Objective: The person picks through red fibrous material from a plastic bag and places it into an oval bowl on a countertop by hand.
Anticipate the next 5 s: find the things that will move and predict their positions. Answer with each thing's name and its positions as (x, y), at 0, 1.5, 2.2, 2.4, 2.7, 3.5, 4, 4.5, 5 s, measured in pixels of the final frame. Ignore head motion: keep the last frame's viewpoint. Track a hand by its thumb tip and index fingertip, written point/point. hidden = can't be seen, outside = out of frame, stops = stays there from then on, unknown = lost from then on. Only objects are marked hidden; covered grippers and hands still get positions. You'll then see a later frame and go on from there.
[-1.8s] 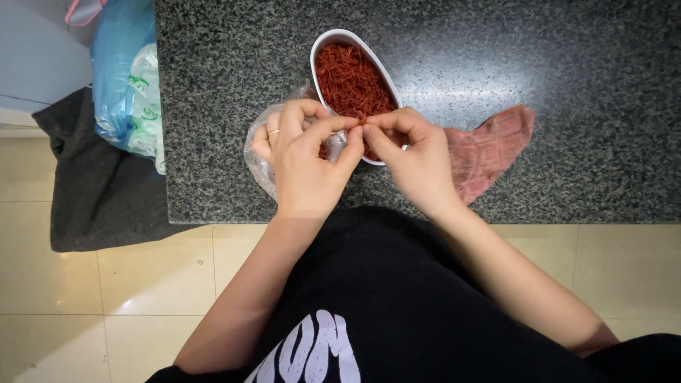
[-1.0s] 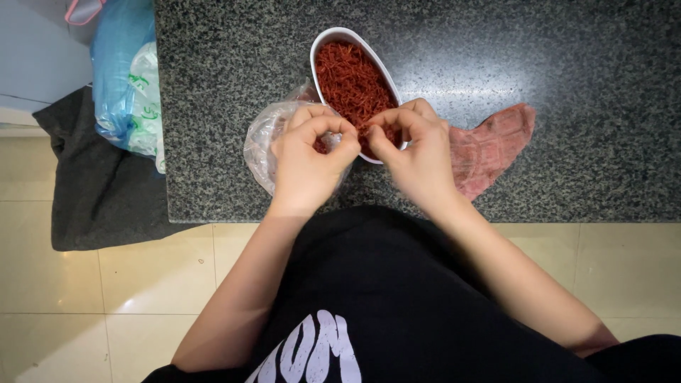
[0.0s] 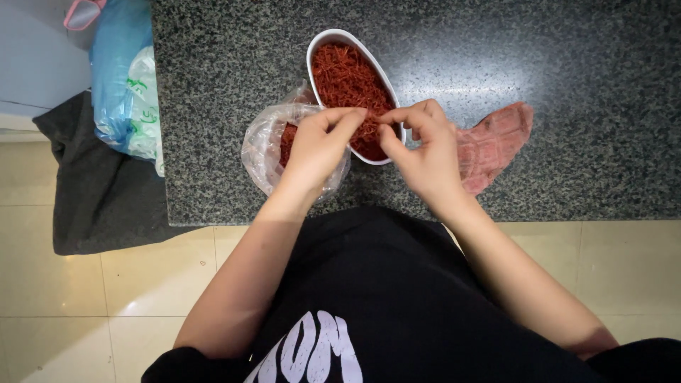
left hand: (359, 114)/(368, 113) (373, 136)/(363, 132) (370, 134)/(359, 129) (368, 133)/(358, 130) (360, 126)/(355, 122) (358, 117)/(354, 114) (339, 113)/(337, 109) (289, 148)/(288, 140) (300, 168)/(298, 162)
right hand: (384, 129)/(385, 119) (378, 133)/(381, 127) (376, 131)/(378, 123) (376, 131)/(379, 125) (388, 122)/(383, 122) (397, 112)/(393, 113) (378, 131)/(377, 121) (350, 125)/(351, 122) (354, 150)/(359, 140)

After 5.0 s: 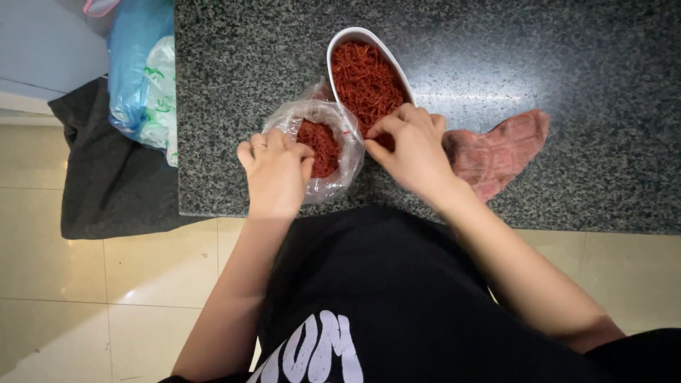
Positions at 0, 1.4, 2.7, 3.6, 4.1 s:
red fibrous strand: hidden (309, 148) (382, 112) (380, 122) (379, 121)
left hand: (312, 163)/(310, 156) (304, 156)/(306, 146) (368, 109)/(377, 109) (339, 134)/(341, 128) (375, 121)/(370, 118)
right hand: (368, 146)/(373, 137) (368, 161)/(373, 150) (398, 119)/(395, 118) (388, 121)/(382, 122) (383, 130)/(385, 129)

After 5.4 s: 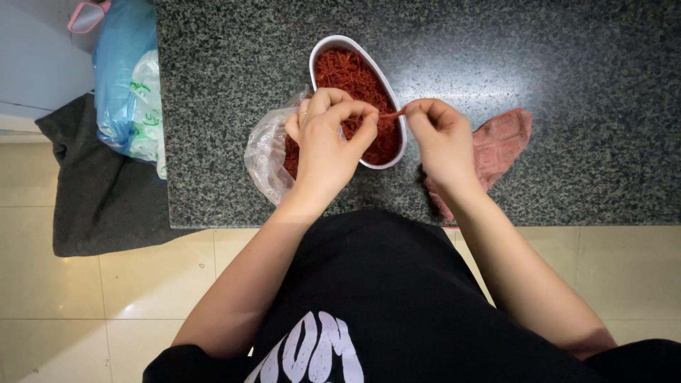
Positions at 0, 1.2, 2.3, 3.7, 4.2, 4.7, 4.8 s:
red fibrous strand: (390, 114) (383, 117) (380, 129) (379, 129) (379, 131) hidden hidden
left hand: (376, 122)/(370, 116) (376, 127)/(371, 123) (376, 133)/(368, 131) (375, 139)/(369, 134) (373, 133)/(367, 130) (357, 119)/(356, 106) (349, 123)/(350, 102)
right hand: (412, 109)/(404, 113) (395, 119)/(391, 117) (383, 129)/(390, 126) (384, 134)/(386, 131) (382, 137)/(390, 132) (385, 127)/(387, 117) (381, 131)/(387, 122)

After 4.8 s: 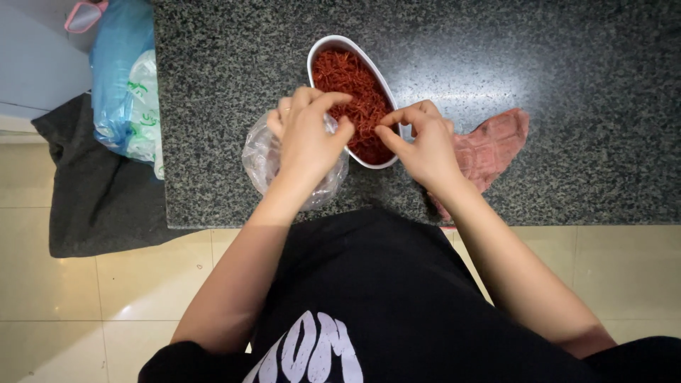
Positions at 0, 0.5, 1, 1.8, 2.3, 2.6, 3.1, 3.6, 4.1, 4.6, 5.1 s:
red fibrous strand: hidden hidden hidden (321, 131) (351, 130) (358, 132) (360, 134) (365, 131) (368, 139) (365, 140) (368, 145)
left hand: (347, 124)/(348, 103) (286, 163)/(286, 151) (287, 164)/(285, 151) (309, 150)/(306, 145) (345, 134)/(343, 128) (351, 137)/(346, 130) (353, 138)/(350, 133) (355, 140)/(357, 135) (358, 148)/(362, 152) (360, 158)/(348, 153) (365, 156)/(355, 152)
right hand: (379, 132)/(385, 123) (360, 126)/(372, 126) (327, 147)/(325, 134) (328, 140)/(332, 130) (359, 143)/(364, 131) (360, 143)/(371, 132) (362, 144)/(373, 133) (384, 130)/(371, 132) (389, 130)/(377, 136) (380, 134)/(370, 143) (379, 140)/(368, 143)

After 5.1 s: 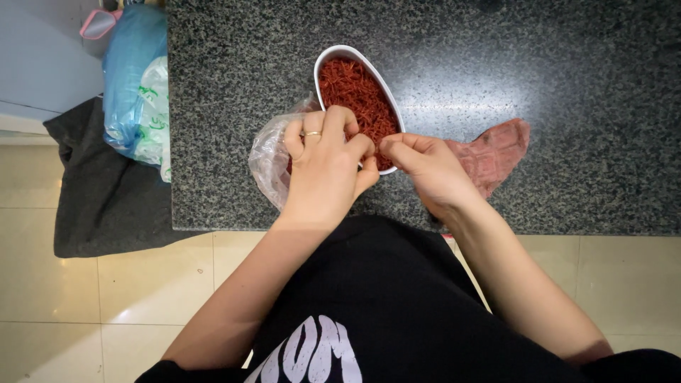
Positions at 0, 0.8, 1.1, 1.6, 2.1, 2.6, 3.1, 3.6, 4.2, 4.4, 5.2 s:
red fibrous strand: (377, 150) (375, 144) (375, 141) (374, 136) (369, 138) (359, 136) (368, 142) (362, 137) (374, 135) (372, 139) (354, 122)
left hand: (374, 161)/(364, 157) (372, 152)/(364, 147) (373, 151)/(363, 146) (370, 151)/(365, 140) (366, 149)/(358, 143) (357, 147)/(351, 142) (365, 151)/(358, 148) (352, 143)/(347, 137) (369, 148)/(364, 142) (372, 149)/(364, 144) (354, 132)/(346, 129)
right hand: (387, 146)/(376, 149) (381, 140)/(381, 139) (383, 138)/(382, 140) (384, 135)/(374, 139) (379, 137)/(371, 138) (369, 141)/(366, 138) (374, 145)/(379, 141) (396, 135)/(396, 136) (382, 143)/(385, 139) (379, 143)/(382, 138) (402, 133)/(400, 134)

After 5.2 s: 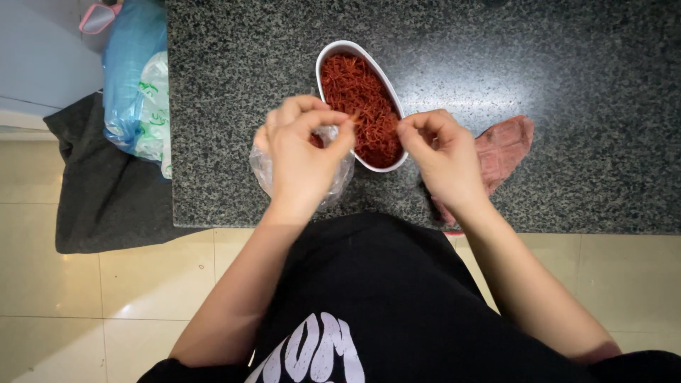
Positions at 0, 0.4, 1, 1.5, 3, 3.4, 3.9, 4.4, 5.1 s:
red fibrous strand: (354, 119) (378, 130) (377, 135) (371, 126) (381, 128) (383, 134) (382, 123) hidden hidden
left hand: (354, 129)/(347, 126) (374, 142)/(369, 133) (374, 145)/(366, 140) (367, 137)/(360, 132) (379, 140)/(372, 136) (379, 141)/(371, 137) (376, 124)/(367, 120) (305, 143)/(304, 127) (282, 172)/(268, 145)
right hand: (403, 130)/(401, 131) (388, 135)/(386, 133) (383, 139)/(384, 139) (390, 133)/(390, 132) (390, 135)/(390, 129) (393, 140)/(394, 135) (393, 137)/(400, 128) (395, 135)/(394, 125) (303, 147)/(302, 130)

